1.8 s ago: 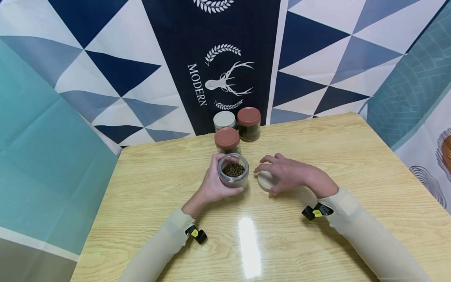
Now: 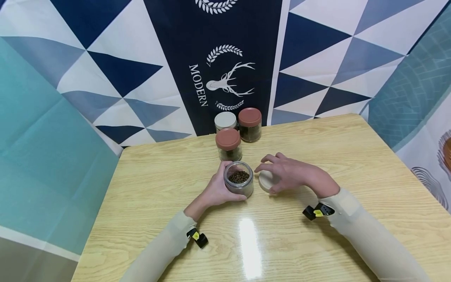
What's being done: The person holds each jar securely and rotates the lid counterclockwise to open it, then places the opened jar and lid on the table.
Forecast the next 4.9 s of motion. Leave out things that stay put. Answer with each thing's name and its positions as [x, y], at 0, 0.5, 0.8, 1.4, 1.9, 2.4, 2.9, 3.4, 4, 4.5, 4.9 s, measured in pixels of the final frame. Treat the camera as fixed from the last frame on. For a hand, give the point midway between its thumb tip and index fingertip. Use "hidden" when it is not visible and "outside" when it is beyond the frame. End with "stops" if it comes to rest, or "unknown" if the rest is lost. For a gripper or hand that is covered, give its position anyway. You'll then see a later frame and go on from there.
left hand: [249, 181] [248, 179] [247, 174] [242, 168] [235, 167] [222, 166] [222, 168] [224, 168] stops
right hand: [270, 183] [270, 184] [269, 184] [269, 183] [270, 180] [274, 177] [271, 166] [267, 155] [260, 135] [254, 123] [250, 116]

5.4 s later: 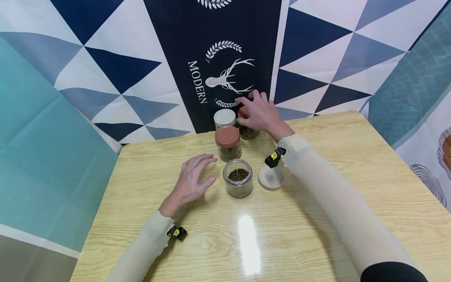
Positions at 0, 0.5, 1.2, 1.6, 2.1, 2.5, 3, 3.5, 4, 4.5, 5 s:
glass jar of dried tea leaves: [248, 131] [248, 131] [248, 133] [249, 133] [249, 133] [249, 134] [249, 132] [250, 126] [250, 120] [250, 118] [246, 117]
reddish-brown jar lid: [245, 113] [245, 113] [244, 116] [245, 116] [246, 116] [246, 116] [247, 114] [248, 107] [250, 101] [252, 100] [255, 101]
right hand: [245, 108] [246, 112] [247, 117] [248, 117] [249, 117] [249, 117] [250, 115] [251, 108] [252, 102] [254, 101] [256, 100]

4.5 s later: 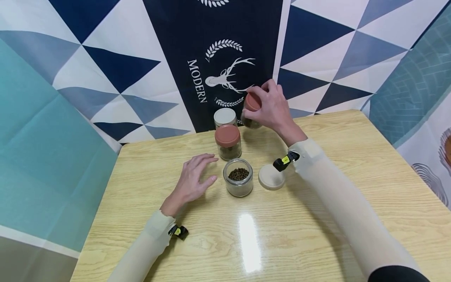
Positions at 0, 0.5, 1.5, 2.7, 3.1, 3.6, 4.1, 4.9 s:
glass jar of dried tea leaves: [250, 118] [247, 117] [244, 120] [243, 132] [242, 137] stops
reddish-brown jar lid: [253, 101] [256, 102] [261, 107] [263, 119] [263, 125] stops
left hand: [224, 168] [223, 169] [223, 169] [222, 169] [223, 169] [220, 163] [221, 151] [234, 140]
right hand: [254, 100] [256, 100] [259, 102] [260, 113] [260, 119] stops

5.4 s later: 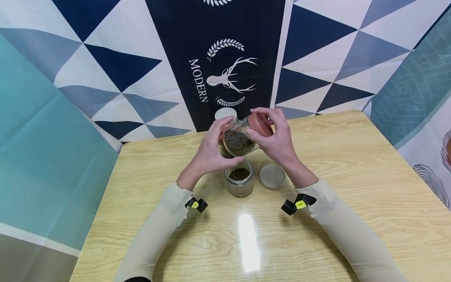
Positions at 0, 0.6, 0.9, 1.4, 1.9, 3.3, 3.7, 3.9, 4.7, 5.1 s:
glass jar of dried tea leaves: [239, 139] [238, 142] [237, 142] [236, 143] [236, 143] [232, 145] stops
reddish-brown jar lid: [259, 126] [256, 129] [255, 129] [253, 130] [252, 132] [249, 133] stops
right hand: [257, 120] [254, 124] [251, 126] [249, 126] [249, 128] [248, 130] [246, 133] [246, 135] [250, 124] [248, 124]

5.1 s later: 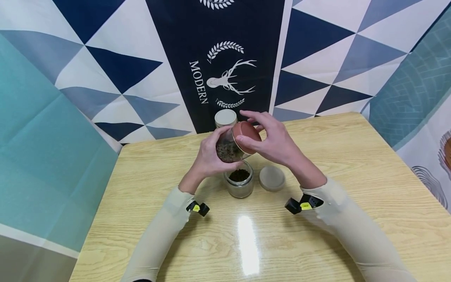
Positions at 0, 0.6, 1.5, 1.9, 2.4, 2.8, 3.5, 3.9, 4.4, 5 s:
right hand: [248, 126] [246, 131] [244, 138] [249, 129] [252, 125] [248, 127] [244, 135] [244, 140] [245, 142] [248, 128]

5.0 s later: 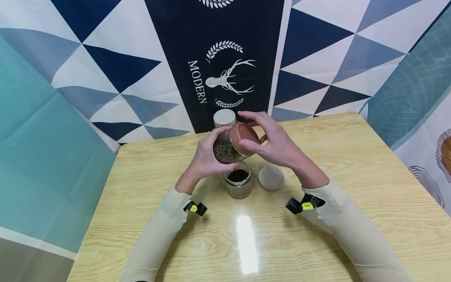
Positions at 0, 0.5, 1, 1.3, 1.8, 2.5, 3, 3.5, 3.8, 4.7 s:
right hand: [247, 128] [246, 130] [243, 133] [242, 135] [244, 144] [246, 130] [244, 132] [243, 136] [243, 139] [248, 139]

